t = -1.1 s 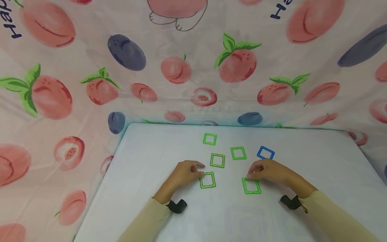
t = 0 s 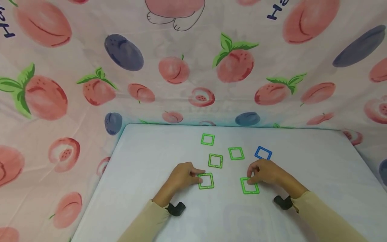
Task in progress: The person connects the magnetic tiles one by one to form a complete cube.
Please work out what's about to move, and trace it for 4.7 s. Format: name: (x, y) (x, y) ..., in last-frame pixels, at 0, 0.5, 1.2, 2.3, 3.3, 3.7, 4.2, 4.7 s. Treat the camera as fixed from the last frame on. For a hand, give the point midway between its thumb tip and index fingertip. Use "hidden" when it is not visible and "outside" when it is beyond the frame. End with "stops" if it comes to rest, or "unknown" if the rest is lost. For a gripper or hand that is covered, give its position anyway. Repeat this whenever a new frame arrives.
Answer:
green square magnetic tile: (250, 186) (249, 184) (247, 172) (233, 174) (225, 176) stops
right hand: (249, 180) (249, 179) (248, 171) (235, 175) (227, 177) (227, 176) (225, 176) (224, 176)

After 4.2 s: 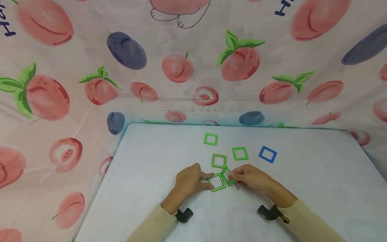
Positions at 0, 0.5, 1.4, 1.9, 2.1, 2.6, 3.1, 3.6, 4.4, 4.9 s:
green square magnetic tile: (228, 176) (227, 177) (226, 177) (225, 177) (225, 177) (223, 175) (224, 174) (221, 173) (218, 176) (219, 177)
left hand: (214, 181) (214, 181) (214, 181) (213, 180) (213, 180) (212, 179) (212, 179) (210, 174) (216, 171) (215, 174)

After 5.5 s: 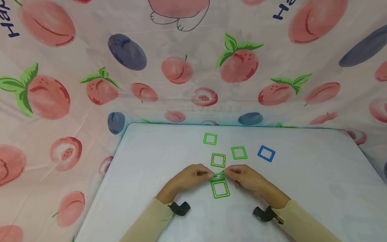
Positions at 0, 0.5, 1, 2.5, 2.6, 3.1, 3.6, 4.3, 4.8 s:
green square magnetic tile: (221, 189) (221, 188) (219, 180) stops
green and red square magnetic tile: (218, 160) (218, 160) (218, 161) (219, 157) (220, 157) (221, 159) (222, 163) (222, 167) (222, 167)
right hand: (223, 172) (225, 168) (222, 164) (223, 162) (223, 162) (225, 163) (226, 164) (226, 169) (226, 169)

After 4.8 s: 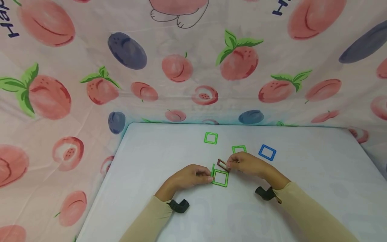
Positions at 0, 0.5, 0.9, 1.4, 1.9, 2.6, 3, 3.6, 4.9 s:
left hand: (213, 180) (213, 180) (213, 180) (213, 180) (213, 179) (214, 178) (214, 178) (212, 176) (213, 169)

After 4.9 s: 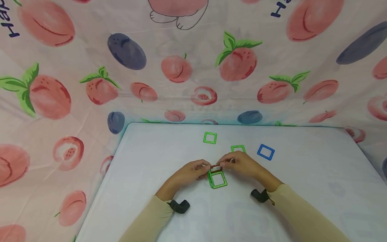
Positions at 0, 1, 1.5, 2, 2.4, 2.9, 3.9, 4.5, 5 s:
green square magnetic tile: (210, 138) (210, 138) (210, 138) (210, 138) (210, 138) (210, 138) (212, 137) (218, 141) (224, 158)
right hand: (220, 164) (220, 165) (220, 164) (222, 153) (217, 140) (211, 132) (216, 136) (223, 141) (226, 155)

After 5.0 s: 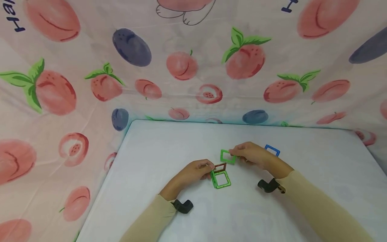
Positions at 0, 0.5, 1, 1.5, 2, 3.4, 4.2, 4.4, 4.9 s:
green square magnetic tile: (229, 157) (232, 161) (230, 166) (230, 169) (231, 174) (229, 176) (227, 172) (226, 170) (223, 168)
right hand: (231, 154) (238, 162) (233, 168) (231, 171) (232, 177) (226, 171) (228, 169) (226, 167) (224, 165)

